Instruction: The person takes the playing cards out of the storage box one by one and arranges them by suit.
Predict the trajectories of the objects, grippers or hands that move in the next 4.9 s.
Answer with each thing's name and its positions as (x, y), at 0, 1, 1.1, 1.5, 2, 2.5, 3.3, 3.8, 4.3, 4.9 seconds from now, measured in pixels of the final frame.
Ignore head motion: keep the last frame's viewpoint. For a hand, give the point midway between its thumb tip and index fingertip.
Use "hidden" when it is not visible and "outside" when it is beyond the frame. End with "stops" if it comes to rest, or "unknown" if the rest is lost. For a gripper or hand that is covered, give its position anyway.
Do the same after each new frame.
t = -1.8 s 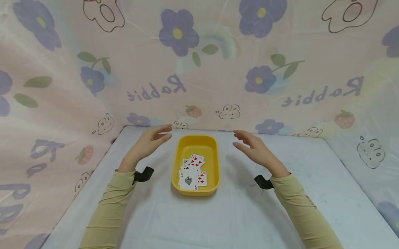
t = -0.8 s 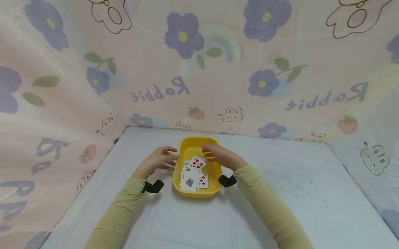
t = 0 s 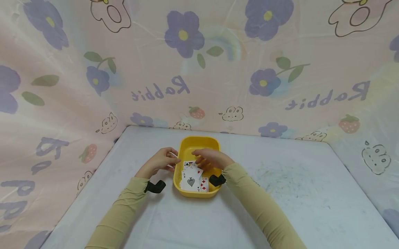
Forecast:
ten of diamonds card: hidden (191, 166) (193, 164) (200, 160) (219, 142) (236, 149) (232, 153) (229, 153) stops
right hand: (194, 157) (199, 161) (200, 160) (206, 154) (227, 136) (246, 144) (241, 148) (237, 147) (239, 147) (231, 136)

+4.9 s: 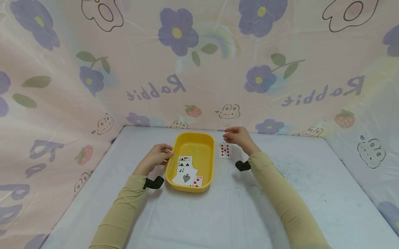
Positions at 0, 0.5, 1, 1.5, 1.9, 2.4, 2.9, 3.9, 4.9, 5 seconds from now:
nine of hearts card: hidden hidden hidden hidden hidden hidden hidden (197, 155) (213, 153) (215, 152)
right hand: (227, 134) (201, 137) (191, 152) (190, 162) (190, 164) (191, 164) (192, 165) (205, 150) (224, 149) (226, 150)

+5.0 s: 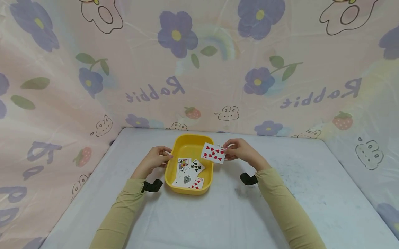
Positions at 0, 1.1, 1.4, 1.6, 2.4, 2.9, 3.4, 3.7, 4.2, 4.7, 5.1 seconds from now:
nine of hearts card: (214, 154) (237, 143) (240, 146) (241, 149) (241, 153) stops
right hand: (225, 151) (247, 151) (249, 153) (249, 156) (250, 158) (250, 157) (249, 158) (251, 155) (216, 140) (189, 156) (188, 162)

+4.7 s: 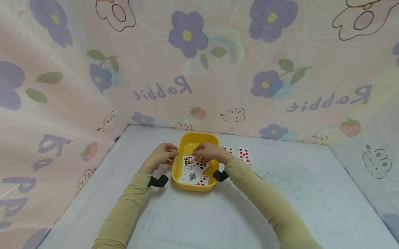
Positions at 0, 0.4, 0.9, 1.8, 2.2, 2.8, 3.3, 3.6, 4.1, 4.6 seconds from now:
ace of spades card: (193, 176) (193, 176) (192, 174) (202, 156) (219, 156) (238, 153) (258, 149) (263, 151) (262, 155) (261, 156)
right hand: (194, 156) (192, 161) (195, 166) (212, 150) (229, 152) (249, 158) (267, 156) (272, 157) (272, 160) (271, 162)

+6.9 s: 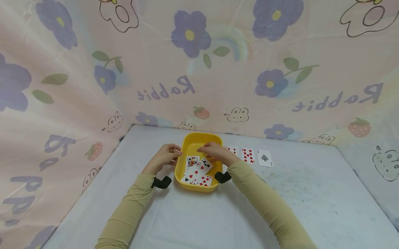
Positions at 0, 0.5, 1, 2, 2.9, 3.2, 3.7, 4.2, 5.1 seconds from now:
three of hearts card: (197, 172) (197, 172) (195, 174) (193, 173) (201, 156) (211, 153) (230, 155) (248, 163) (253, 176)
right hand: (202, 150) (201, 152) (198, 154) (198, 162) (212, 150) (223, 148) (243, 161) (257, 174) (263, 187)

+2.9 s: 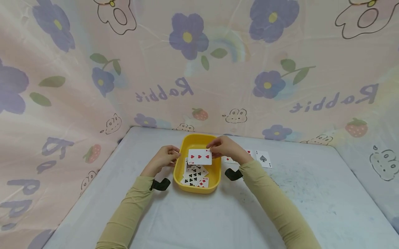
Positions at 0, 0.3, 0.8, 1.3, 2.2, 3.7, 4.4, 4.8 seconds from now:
three of hearts card: (199, 157) (210, 154) (228, 156) (246, 164) (251, 177) stops
right hand: (210, 151) (222, 150) (241, 162) (256, 175) (261, 188) (261, 185) (226, 152) (203, 150)

